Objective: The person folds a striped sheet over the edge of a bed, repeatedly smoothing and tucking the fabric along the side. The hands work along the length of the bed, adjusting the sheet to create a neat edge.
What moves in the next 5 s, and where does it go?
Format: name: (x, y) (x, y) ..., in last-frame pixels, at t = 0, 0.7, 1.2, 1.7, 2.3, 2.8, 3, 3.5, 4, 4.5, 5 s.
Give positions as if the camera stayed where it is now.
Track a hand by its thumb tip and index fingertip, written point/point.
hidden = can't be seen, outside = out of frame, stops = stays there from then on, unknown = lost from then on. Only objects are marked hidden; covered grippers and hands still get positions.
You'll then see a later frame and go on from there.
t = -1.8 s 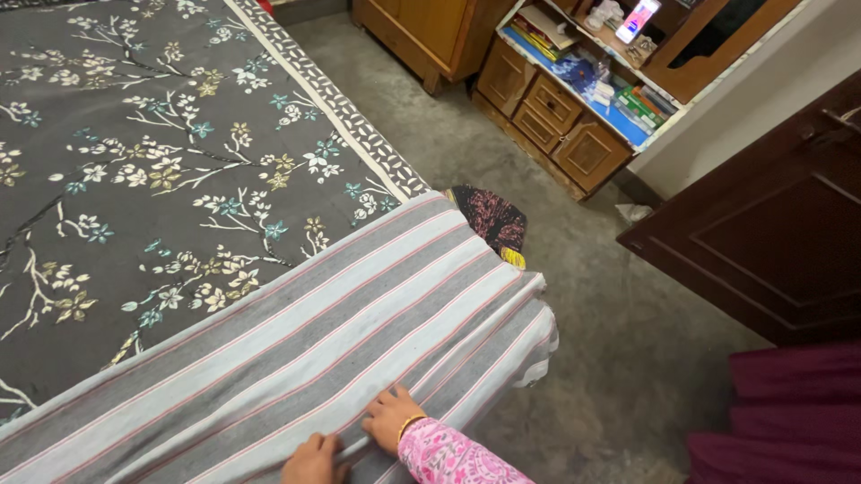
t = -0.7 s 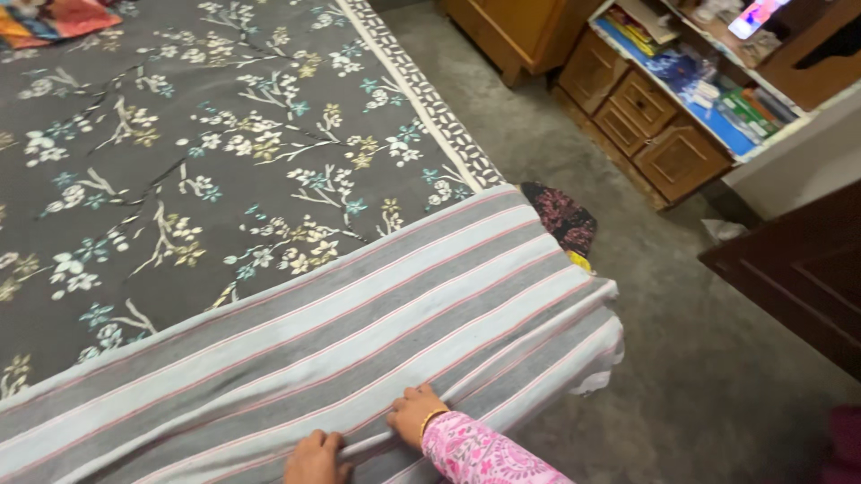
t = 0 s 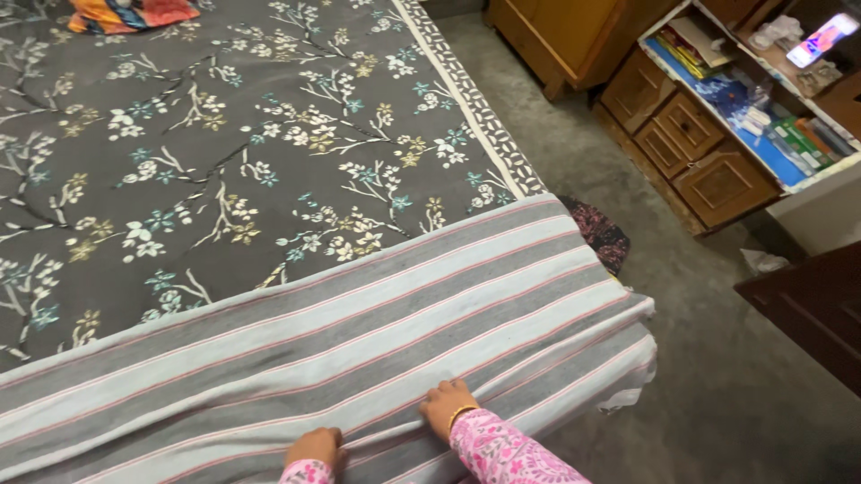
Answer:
grey and white striped sheet: (352, 350) (282, 399) (195, 446) (158, 434) (233, 388) (258, 376) (256, 376) (247, 373) (252, 370) (254, 369) (249, 374)
left hand: (341, 455)/(336, 448) (289, 477)/(275, 444) outside outside outside outside outside/(163, 483) outside/(164, 479) outside outside/(193, 480) outside
right hand: (432, 413)/(429, 412) (404, 456)/(386, 435) outside outside outside outside/(191, 480) outside/(176, 476) (206, 481)/(209, 470) (243, 468)/(245, 451) (285, 441)/(289, 434) (258, 482)/(247, 452)

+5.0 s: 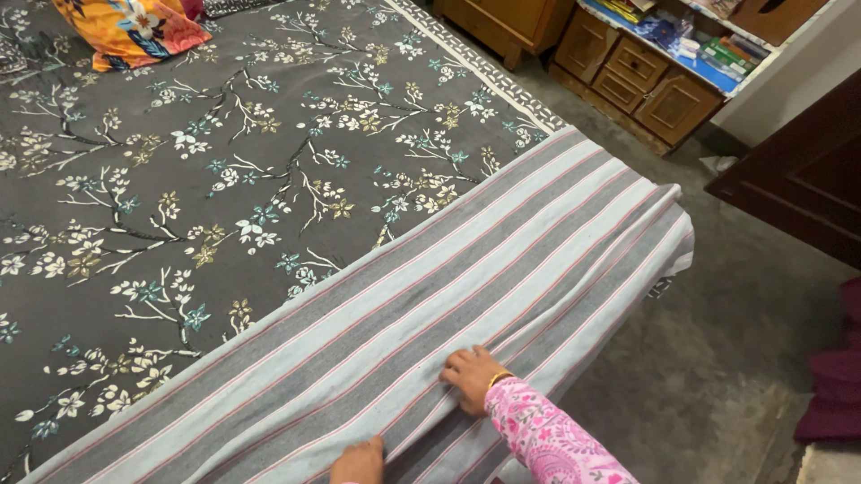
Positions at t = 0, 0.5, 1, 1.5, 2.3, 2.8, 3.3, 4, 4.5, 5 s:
grey and white striped sheet: (409, 328) (407, 333) (371, 359) (342, 387) (317, 415) (285, 445) (255, 467) outside outside outside
left hand: (376, 451)/(374, 446) (368, 478)/(364, 451) (332, 483)/(325, 471) outside outside outside outside outside outside outside
right hand: (467, 399)/(446, 380) (459, 394)/(456, 384) (356, 464)/(350, 454) (355, 465)/(353, 460) outside outside outside outside outside outside

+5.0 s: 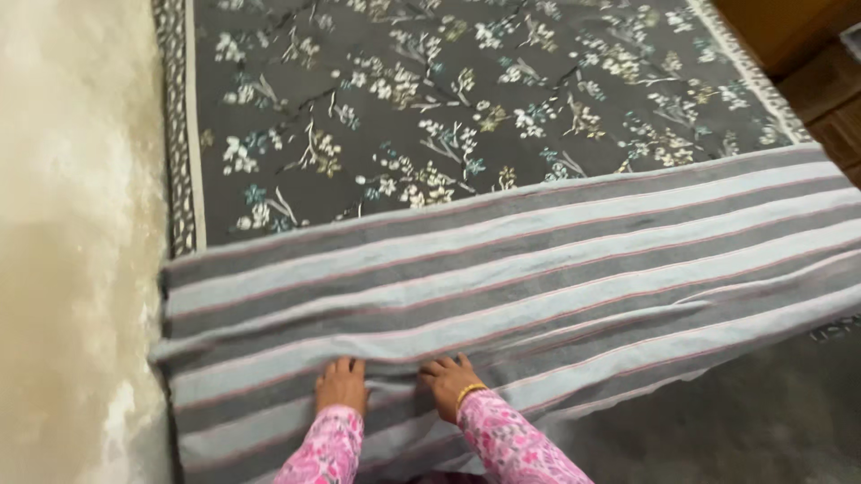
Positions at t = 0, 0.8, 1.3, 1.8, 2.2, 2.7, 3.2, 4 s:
grey and white striped sheet: (484, 296) (475, 304) (475, 314) (470, 319) (457, 324) (446, 331) (451, 329) (444, 334)
left hand: (363, 384)/(360, 359) (367, 379)/(361, 370) (341, 403)/(336, 377) (301, 398)/(298, 388) (290, 414)/(284, 396) (240, 424)/(236, 409) (236, 420)/(240, 418) (216, 452)/(211, 433)
right hand: (439, 397)/(418, 377) (444, 393)/(425, 370) (390, 400)/(374, 385) (384, 394)/(364, 384) (339, 417)/(324, 404) (341, 415)/(316, 407) (341, 417)/(320, 405) (333, 429)/(314, 420)

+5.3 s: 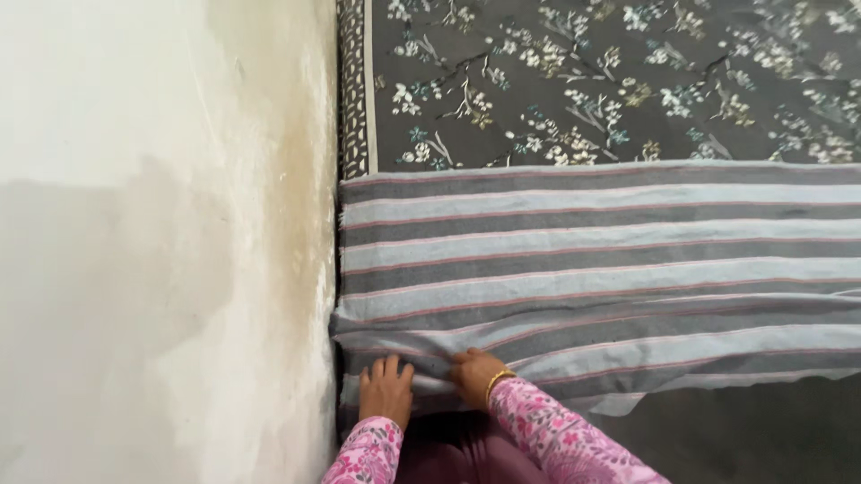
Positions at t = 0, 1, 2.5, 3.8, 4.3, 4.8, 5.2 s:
grey and white striped sheet: (592, 280) (610, 277) (637, 261) (659, 246) (673, 250) (718, 263) (722, 269)
left hand: (411, 388)/(409, 365) (495, 369)/(496, 368) (593, 370)/(593, 367) (650, 339)/(648, 341) (667, 355)/(665, 336) (729, 350)/(729, 333) (757, 336)/(751, 338)
right hand: (457, 390)/(457, 386) (560, 366)/(550, 340) (621, 342)/(617, 337) (703, 329)/(690, 319) (702, 346)/(690, 341) (800, 338)/(778, 315) (790, 332)/(782, 329)

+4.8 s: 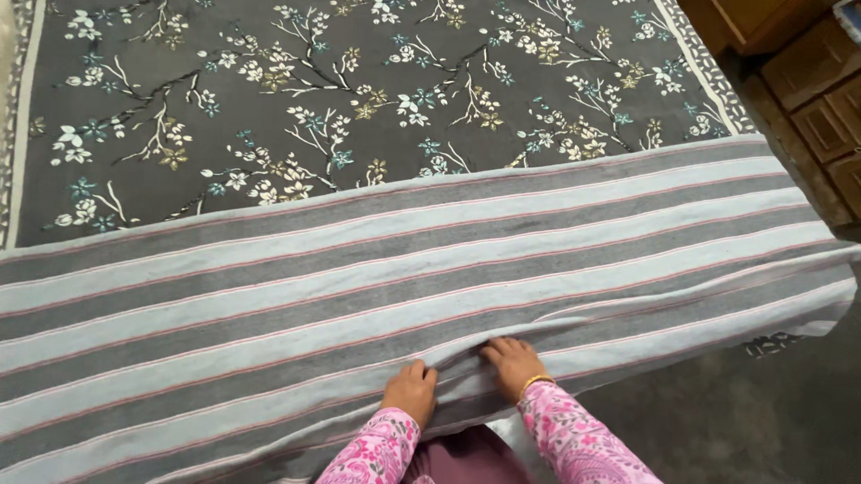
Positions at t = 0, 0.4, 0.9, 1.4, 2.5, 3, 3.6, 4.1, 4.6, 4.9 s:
grey and white striped sheet: (424, 298) (431, 304) (439, 299) (450, 290) (527, 276) (547, 269) (561, 264) (576, 263) (603, 252) (615, 248)
left hand: (429, 396)/(431, 376) (453, 378)/(453, 378) (458, 383)/(457, 381) (517, 387)/(518, 376) (625, 374)/(626, 368) (625, 364)/(617, 358) (683, 353)/(676, 354) (690, 351)/(685, 346) (737, 345)/(741, 338) (756, 329)/(754, 328)
right hand: (497, 373)/(479, 349) (497, 364)/(493, 360) (520, 384)/(505, 371) (562, 340)/(556, 337) (657, 331)/(647, 325) (655, 353)/(647, 349) (728, 315)/(710, 304) (738, 333)/(726, 328) (784, 306)/(765, 294) (782, 294)/(765, 287)

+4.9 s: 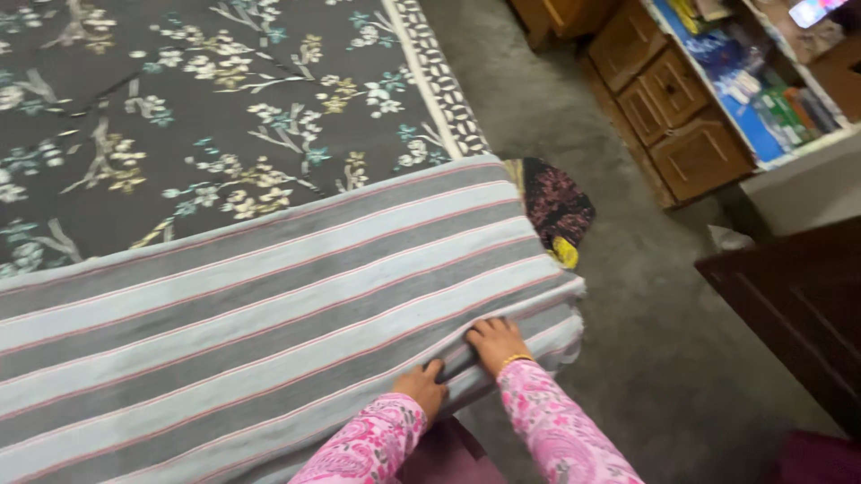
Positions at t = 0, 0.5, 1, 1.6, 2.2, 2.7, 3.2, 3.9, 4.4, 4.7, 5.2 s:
grey and white striped sheet: (285, 320) (335, 312) (337, 301) (352, 282) (358, 276) (384, 268) (393, 269) (360, 277) (364, 277) (360, 279) (364, 288)
left hand: (433, 402)/(440, 396) (449, 398)/(450, 389) (465, 392)/(474, 372) (479, 398)/(484, 362) (495, 381)/(499, 348) (492, 385)/(502, 351) (505, 378)/(502, 331) (501, 377)/(503, 332) (499, 380)/(509, 355) (491, 386)/(503, 354) (509, 418)/(509, 354)
right hand: (480, 346)/(470, 337) (487, 368)/(481, 364) (512, 335)/(502, 327) (524, 346)/(519, 335) (545, 304)/(556, 304) (536, 299)/(533, 294) (545, 301)/(542, 302) (542, 303)/(538, 298) (554, 321)/(571, 329) (509, 355)/(486, 361) (542, 365)/(529, 358)

